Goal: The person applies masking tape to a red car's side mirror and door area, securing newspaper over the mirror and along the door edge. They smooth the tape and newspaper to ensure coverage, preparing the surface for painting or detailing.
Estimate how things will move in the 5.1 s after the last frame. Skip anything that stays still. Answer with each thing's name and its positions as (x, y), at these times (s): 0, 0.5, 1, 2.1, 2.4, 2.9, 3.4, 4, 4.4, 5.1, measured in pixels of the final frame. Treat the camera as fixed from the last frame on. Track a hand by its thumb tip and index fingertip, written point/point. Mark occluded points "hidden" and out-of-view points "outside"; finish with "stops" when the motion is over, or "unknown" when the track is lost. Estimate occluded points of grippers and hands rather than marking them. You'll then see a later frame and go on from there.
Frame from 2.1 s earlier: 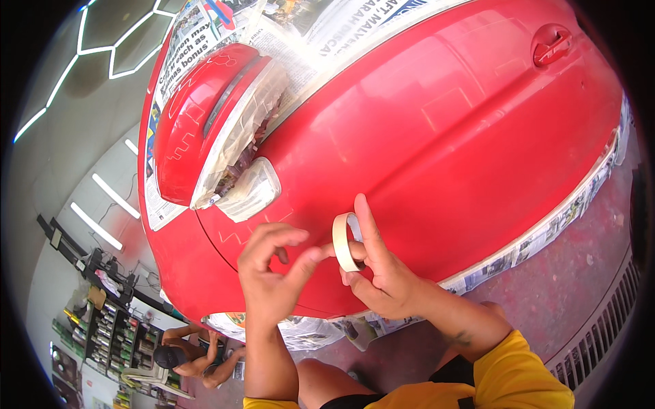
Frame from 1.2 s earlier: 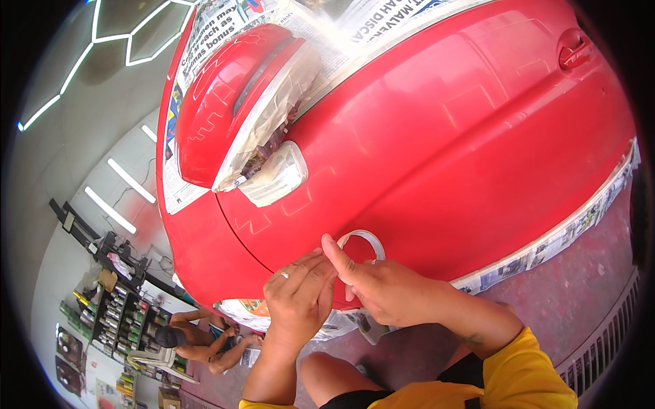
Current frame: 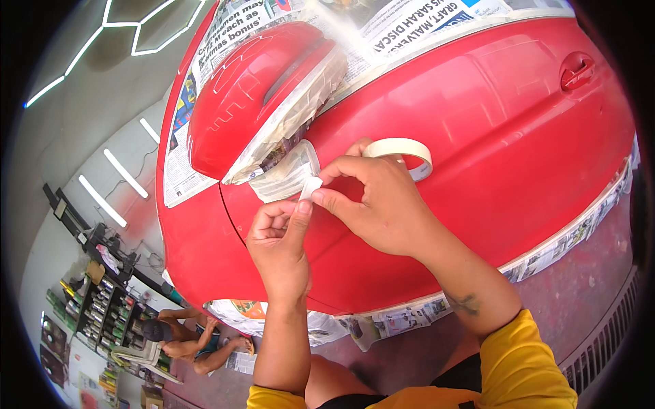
roll of masking tape: (399, 160) (372, 143) (354, 160) (399, 42) (393, 46) hidden hidden hidden hidden hidden
short torn piece of masking tape: (310, 189) (304, 158) (298, 150) hidden hidden hidden hidden hidden hidden hidden
left hand: (298, 202)/(294, 203) (304, 169)/(306, 168) (288, 189)/(288, 200) (189, 246)/(193, 233) (209, 284)/(205, 271) (352, 373)/(344, 358) (346, 374)/(343, 358) (349, 373)/(346, 355) stops
right hand: (322, 192)/(332, 186) (312, 153)/(316, 148) (315, 169)/(308, 147) (297, 50)/(326, 57) (266, 70)/(320, 62) outside (277, 22)/(369, 25) (221, 84)/(317, 49) (242, 46)/(353, 5) (248, 56)/(342, 11)

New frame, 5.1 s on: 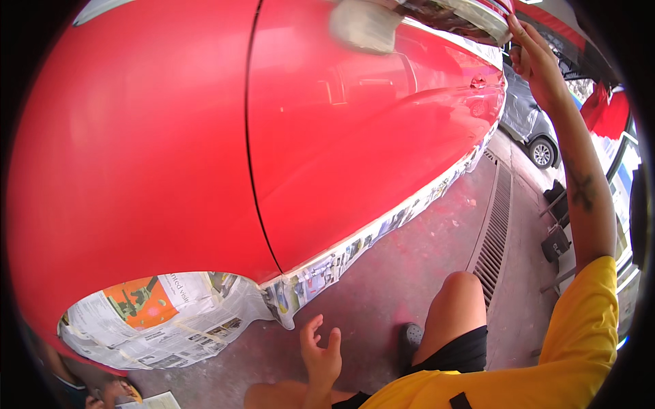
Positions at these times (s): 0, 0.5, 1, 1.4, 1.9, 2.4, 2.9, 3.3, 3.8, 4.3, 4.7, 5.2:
roll of masking tape: hidden (411, 246) (439, 260) (488, 161) (425, 91) (427, 78) (431, 63) (428, 49) (424, 72) (461, 116) (477, 136) (491, 156)
left hand: (335, 330)/(318, 316) (379, 75)/(373, 23) (381, 168)/(335, 133) (455, 401)/(402, 400) (558, 268)/(538, 301) (549, 298)/(536, 323) (475, 317)/(456, 345) (466, 295)/(449, 322) (503, 299)/(488, 327) (516, 299)/(502, 321) (521, 315)/(507, 335) (545, 362)/(541, 368)
right hand: (511, 19)/(496, 21) (397, 258)/(399, 240) (420, 265)/(415, 262) (491, 156)/(459, 156) (465, 82)/(370, 49) (457, 81)/(374, 62) (464, 59)/(379, 64) (459, 50)/(372, 45) (451, 65)/(372, 70) (472, 111)/(446, 124) (464, 171)/(446, 162) (505, 192)/(493, 183)

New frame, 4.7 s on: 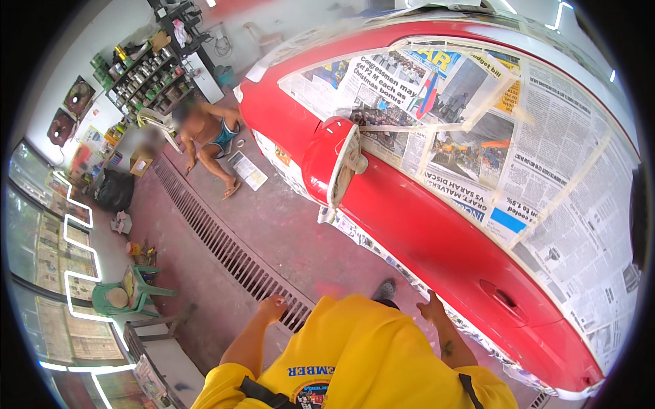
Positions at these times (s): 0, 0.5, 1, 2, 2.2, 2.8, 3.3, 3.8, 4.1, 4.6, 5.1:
roll of masking tape: (397, 275) (403, 305) (407, 331) (292, 268) (267, 251) (224, 246) (212, 237) (214, 232) (194, 246) (210, 260) (216, 302)
left hand: (287, 305)/(283, 299) (267, 387)/(265, 386) (304, 394)/(304, 395) (228, 279)/(228, 277) (231, 253)/(231, 246) (214, 252)/(217, 238) (205, 240)/(206, 230) (202, 231)/(202, 227) (189, 220)/(189, 218) (201, 228)/(201, 227) (213, 288)/(219, 291)
right hand: (419, 304)/(430, 289) (409, 354)/(421, 344) (411, 337)/(415, 335) (287, 285)/(288, 282) (260, 270)/(260, 263) (216, 255)/(217, 247) (207, 247)/(207, 241) (208, 243)/(215, 231) (187, 251)/(199, 232) (200, 255)/(214, 244) (215, 311)/(227, 294)

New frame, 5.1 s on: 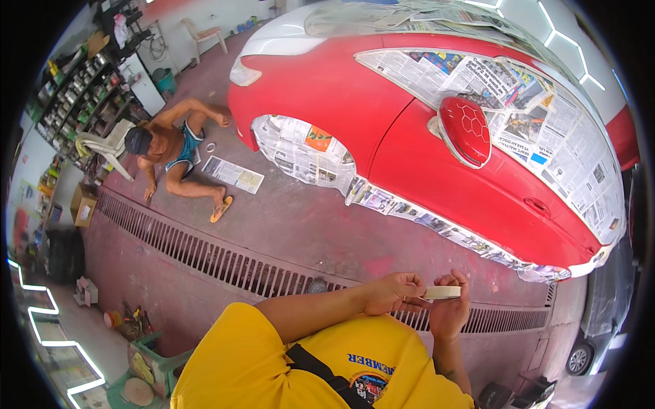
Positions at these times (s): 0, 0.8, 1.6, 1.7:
roll of masking tape: (442, 292) (424, 358) (423, 392) (435, 403)
left hand: (422, 285)/(421, 286) (420, 364)/(405, 336) (412, 403)/(437, 372) outside/(455, 386)
right hand: (469, 291)/(453, 274) (453, 357)/(454, 327) (408, 396)/(444, 373) (427, 404)/(443, 384)

